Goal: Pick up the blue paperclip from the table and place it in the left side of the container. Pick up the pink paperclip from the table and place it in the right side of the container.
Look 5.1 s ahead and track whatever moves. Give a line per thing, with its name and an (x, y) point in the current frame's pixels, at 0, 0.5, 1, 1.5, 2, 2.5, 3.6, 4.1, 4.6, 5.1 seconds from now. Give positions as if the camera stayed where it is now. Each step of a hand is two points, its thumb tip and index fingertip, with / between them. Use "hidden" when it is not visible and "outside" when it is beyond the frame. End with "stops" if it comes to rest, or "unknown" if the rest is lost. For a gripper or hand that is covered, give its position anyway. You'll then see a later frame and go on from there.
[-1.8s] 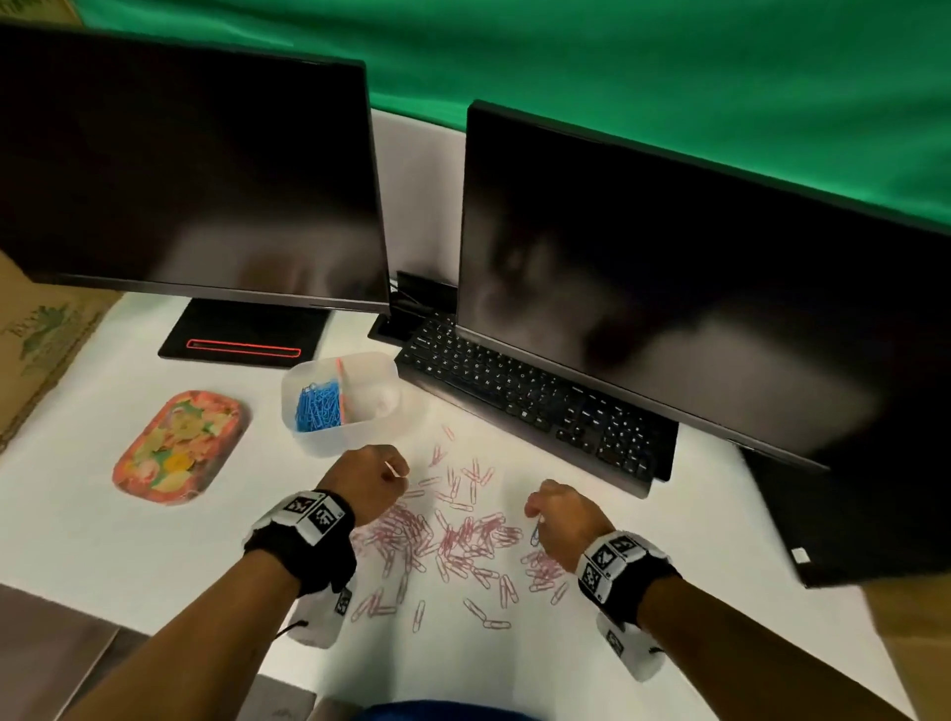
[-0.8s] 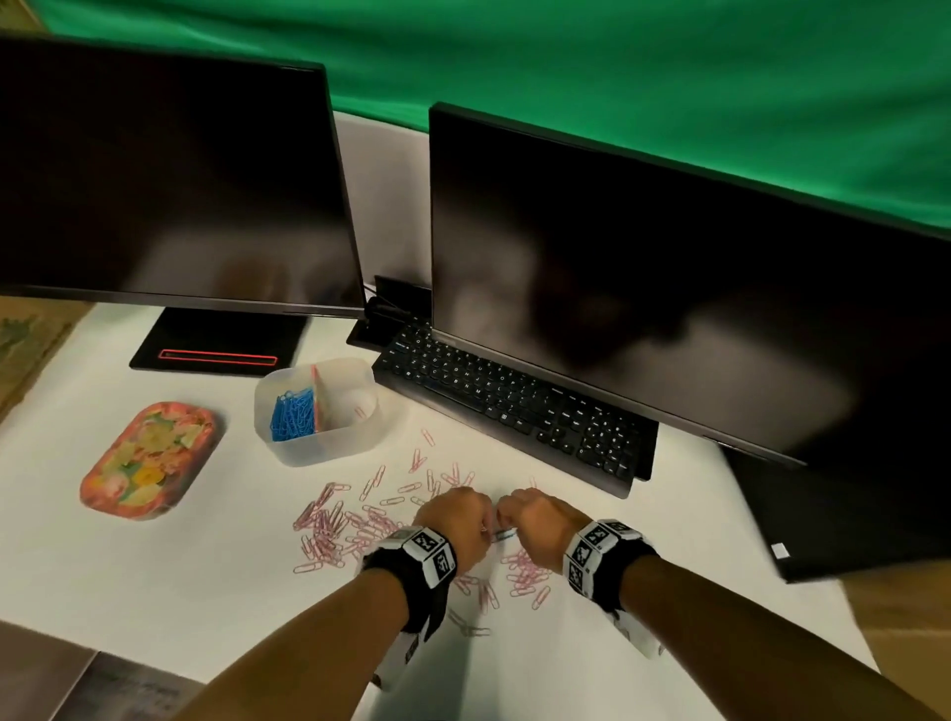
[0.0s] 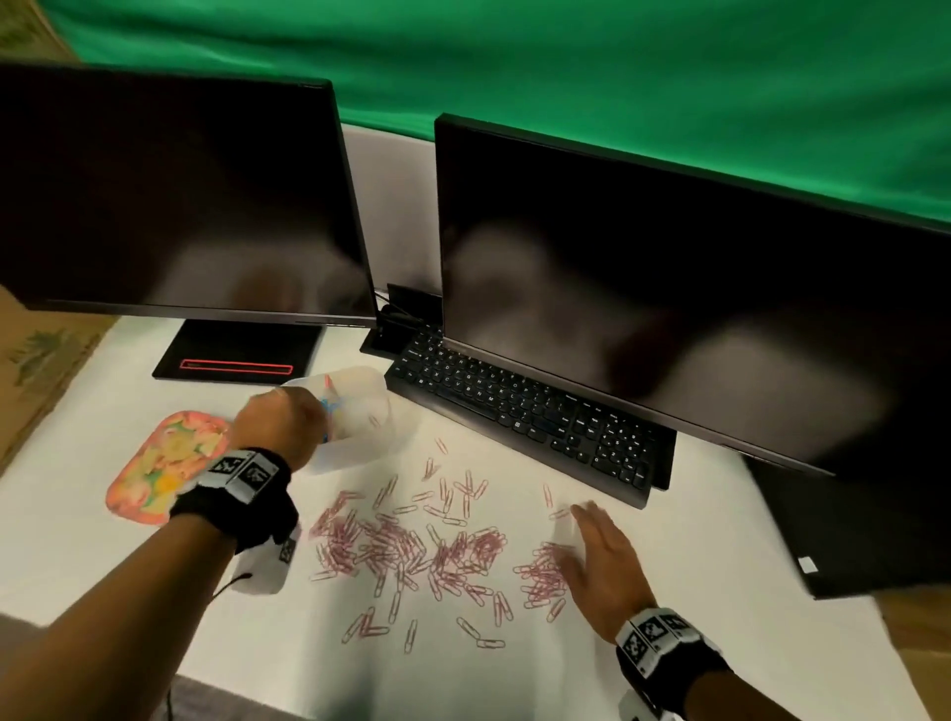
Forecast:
bunch of pink paperclips: (434, 555) (384, 539) (358, 534) (391, 550) (435, 559) (443, 566) (435, 559) (435, 559) (435, 559) (423, 583)
left hand: (316, 412)/(315, 422) (317, 421)/(299, 427) (327, 541)/(327, 489) (397, 584)/(422, 518) (408, 618)/(418, 538) (410, 613)/(398, 535) (356, 404)/(364, 400) (296, 524)/(295, 509) (364, 568)/(378, 564) (360, 631)/(359, 596)
right hand: (561, 543)/(575, 504) (479, 539)/(485, 490) (429, 479)/(441, 433) (448, 559)/(437, 514) (485, 577)/(496, 520) (525, 602)/(538, 550) (453, 508)/(441, 507) (364, 394)/(354, 396) (463, 491)/(437, 459) (433, 536)/(393, 506)

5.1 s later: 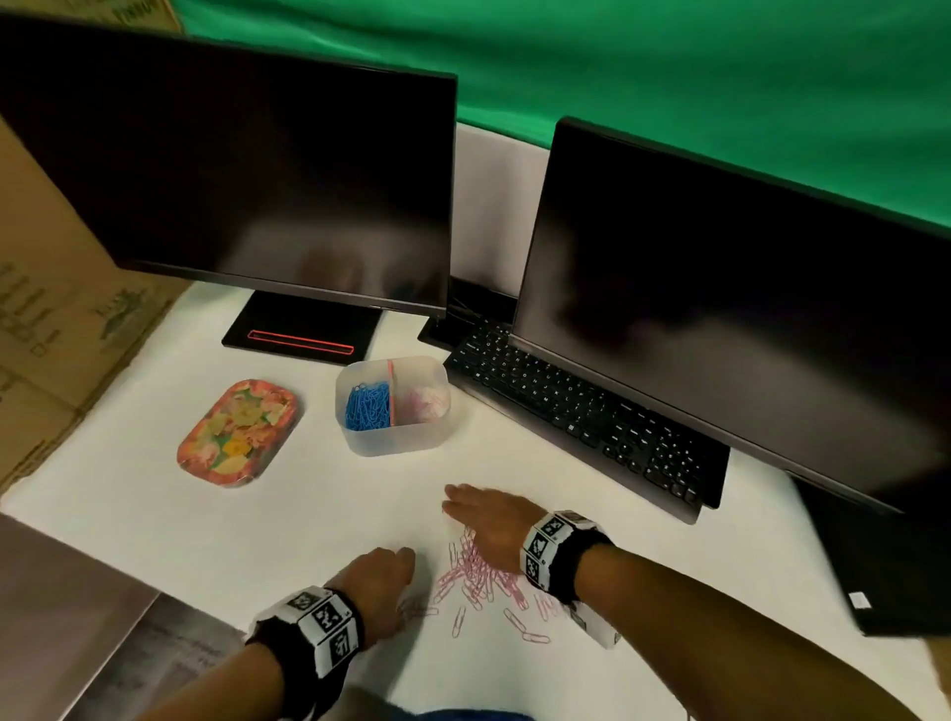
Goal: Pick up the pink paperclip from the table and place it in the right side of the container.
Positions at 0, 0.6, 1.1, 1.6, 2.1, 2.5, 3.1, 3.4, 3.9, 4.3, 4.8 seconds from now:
bunch of pink paperclips: (478, 571) (512, 566) (501, 552) (505, 547) (453, 378) (413, 404) (475, 575) (510, 581) (502, 567) (494, 552) (490, 562)
left hand: (410, 610)/(409, 576) (494, 608)/(487, 522) (477, 530)/(483, 530) (458, 426)/(451, 433) (422, 394)/(423, 367) (380, 406)/(393, 398) (450, 610)/(457, 554) (467, 607)/(484, 505) (492, 566)/(501, 551) (491, 539)/(492, 529) (444, 391)/(441, 390)
right hand: (484, 526)/(445, 493) (533, 596)/(514, 508) (522, 535)/(516, 540) (525, 520)/(524, 529) (457, 396)/(460, 398) (419, 381)/(426, 370) (513, 580)/(484, 527) (549, 629)/(568, 541) (503, 574)/(498, 557) (516, 546)/(509, 549) (506, 515)/(505, 525)

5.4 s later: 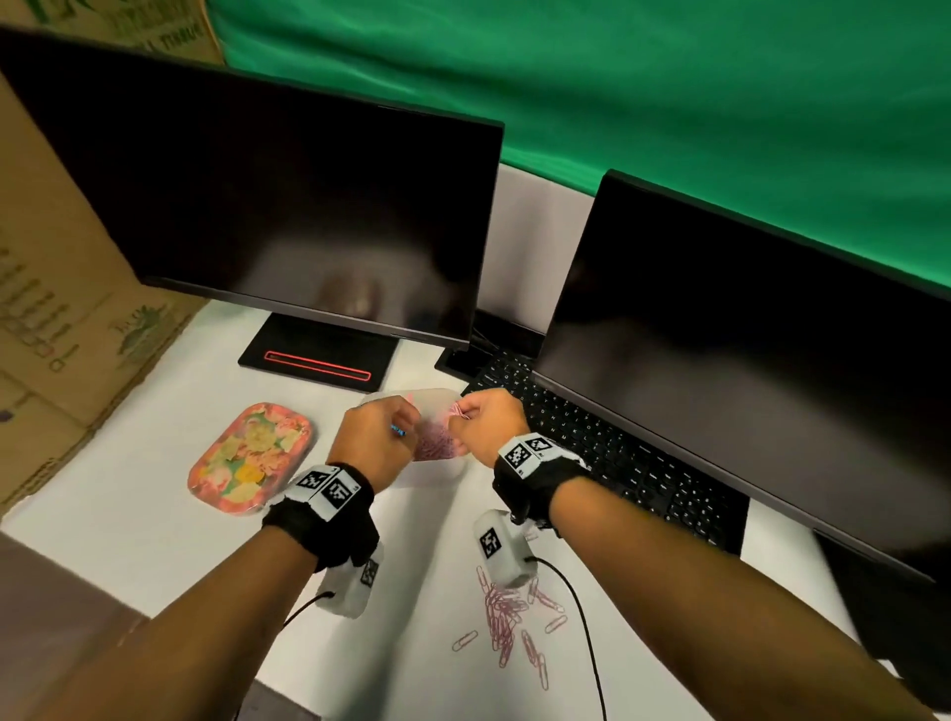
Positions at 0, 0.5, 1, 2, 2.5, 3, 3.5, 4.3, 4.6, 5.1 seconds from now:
bunch of pink paperclips: (507, 612) (507, 612) (507, 612) (521, 622) (516, 598) (473, 451) (447, 439) (509, 602) (512, 610) (509, 638)
left hand: (409, 433)/(419, 425) (448, 577)/(462, 541) (469, 656)/(484, 540) (504, 622)/(507, 610) (506, 593)/(504, 602) (465, 459)/(463, 464) (429, 425)/(440, 423) (466, 591)/(512, 560) (473, 631)/(500, 558) (488, 652)/(498, 572)
right hand: (452, 422)/(447, 420) (532, 552)/(517, 502) (568, 642)/(567, 563) (508, 630)/(509, 596) (524, 596)/(514, 592) (482, 455)/(473, 454) (480, 412)/(466, 401) (540, 603)/(503, 561) (564, 634)/(547, 571) (543, 711)/(537, 689)

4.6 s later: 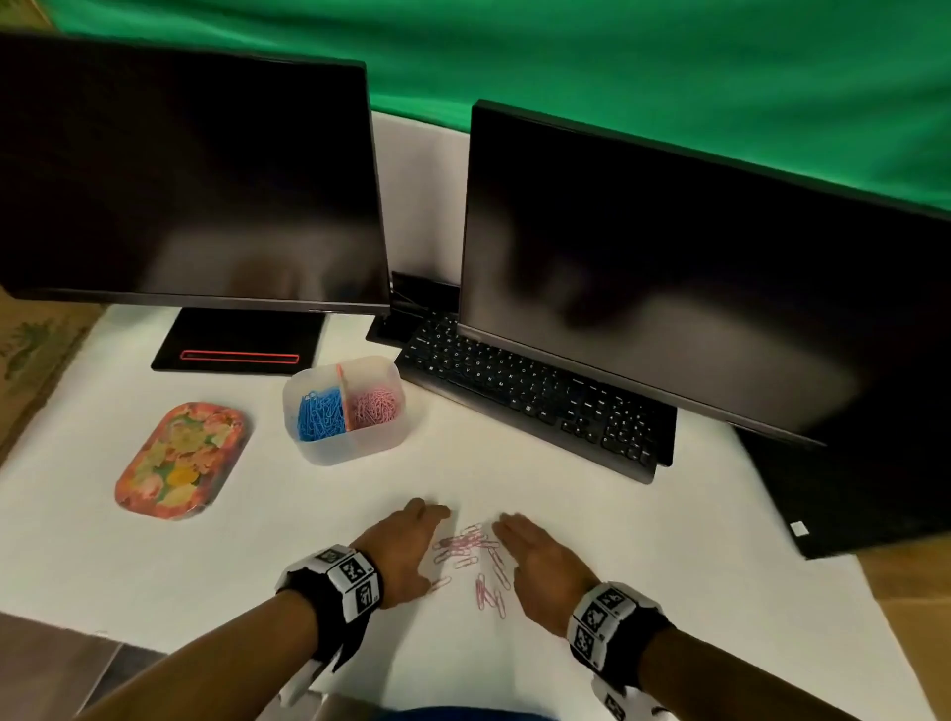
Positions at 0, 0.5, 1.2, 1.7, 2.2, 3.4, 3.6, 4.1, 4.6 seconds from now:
bunch of pink paperclips: (470, 550) (470, 576) (476, 550) (468, 537) (479, 548) (479, 548) (481, 553) (484, 553) (478, 540)
left hand: (435, 577)/(452, 506) (452, 592)/(454, 519) (452, 545)/(460, 546) (454, 535)/(468, 538) (414, 508)/(428, 497) (459, 570)/(464, 517) (461, 573)/(474, 524) (472, 550)/(472, 551) (463, 536)/(462, 531)
right hand: (520, 560)/(498, 508) (507, 630)/(502, 613) (477, 565)/(463, 524) (470, 534)/(471, 533) (467, 494)/(467, 498) (516, 541)/(489, 500) (501, 582)/(499, 524) (489, 546)/(488, 542) (484, 536)/(480, 534)

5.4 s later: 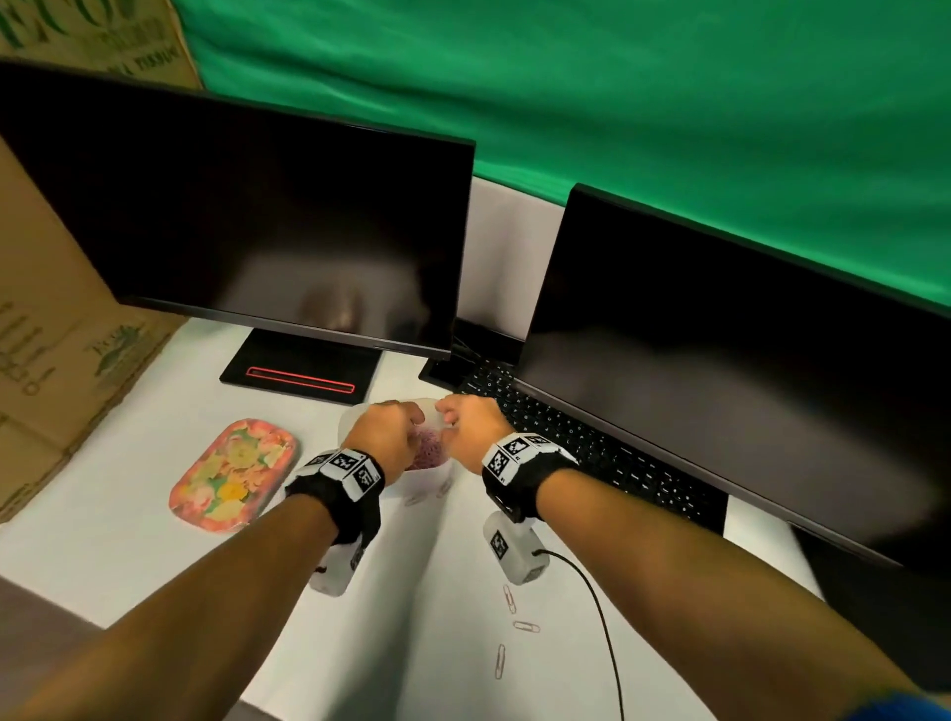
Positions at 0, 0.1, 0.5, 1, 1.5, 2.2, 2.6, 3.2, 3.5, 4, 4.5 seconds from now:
left hand: (411, 432)/(421, 424) (418, 441)/(429, 439) (415, 562)/(433, 504) (413, 558)/(436, 512) (421, 558)/(438, 541) (493, 584)/(493, 585) (510, 594)/(512, 594) (481, 591)/(502, 592) (512, 628)/(488, 628) (496, 631)/(491, 619) (430, 448)/(431, 445)
right hand: (448, 429)/(436, 411) (472, 438)/(454, 433) (479, 534)/(441, 489) (476, 529)/(447, 486) (524, 552)/(512, 550) (518, 585)/(504, 571) (548, 606)/(533, 600) (537, 634)/(515, 604) (548, 626)/(529, 615) (554, 613)/(535, 609) (449, 452)/(436, 446)

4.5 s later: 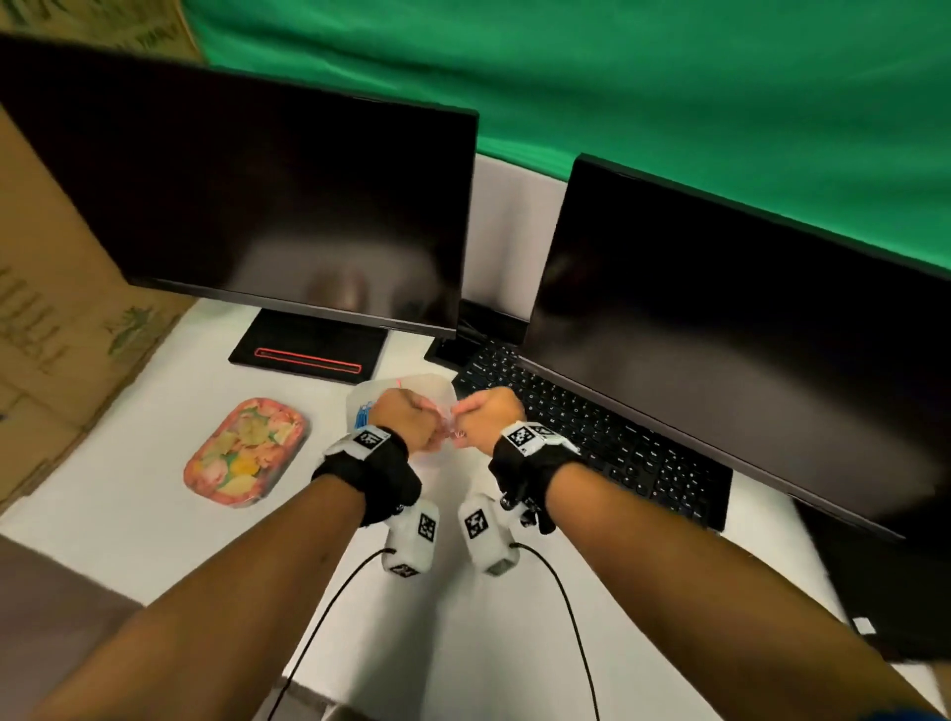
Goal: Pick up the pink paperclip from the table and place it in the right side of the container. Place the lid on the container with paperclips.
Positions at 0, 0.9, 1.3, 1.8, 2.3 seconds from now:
colorful patterned lid: (245, 450) (258, 441) (374, 371) (416, 405) (413, 405)
left hand: (440, 426)/(442, 422) (296, 486)/(246, 423) (357, 435)/(355, 338) (394, 462)/(426, 375) (389, 463)/(423, 373)
right hand: (459, 429)/(446, 424) (499, 530)/(496, 520) (516, 556)/(510, 542) (520, 568)/(515, 549) (512, 576)/(510, 548)

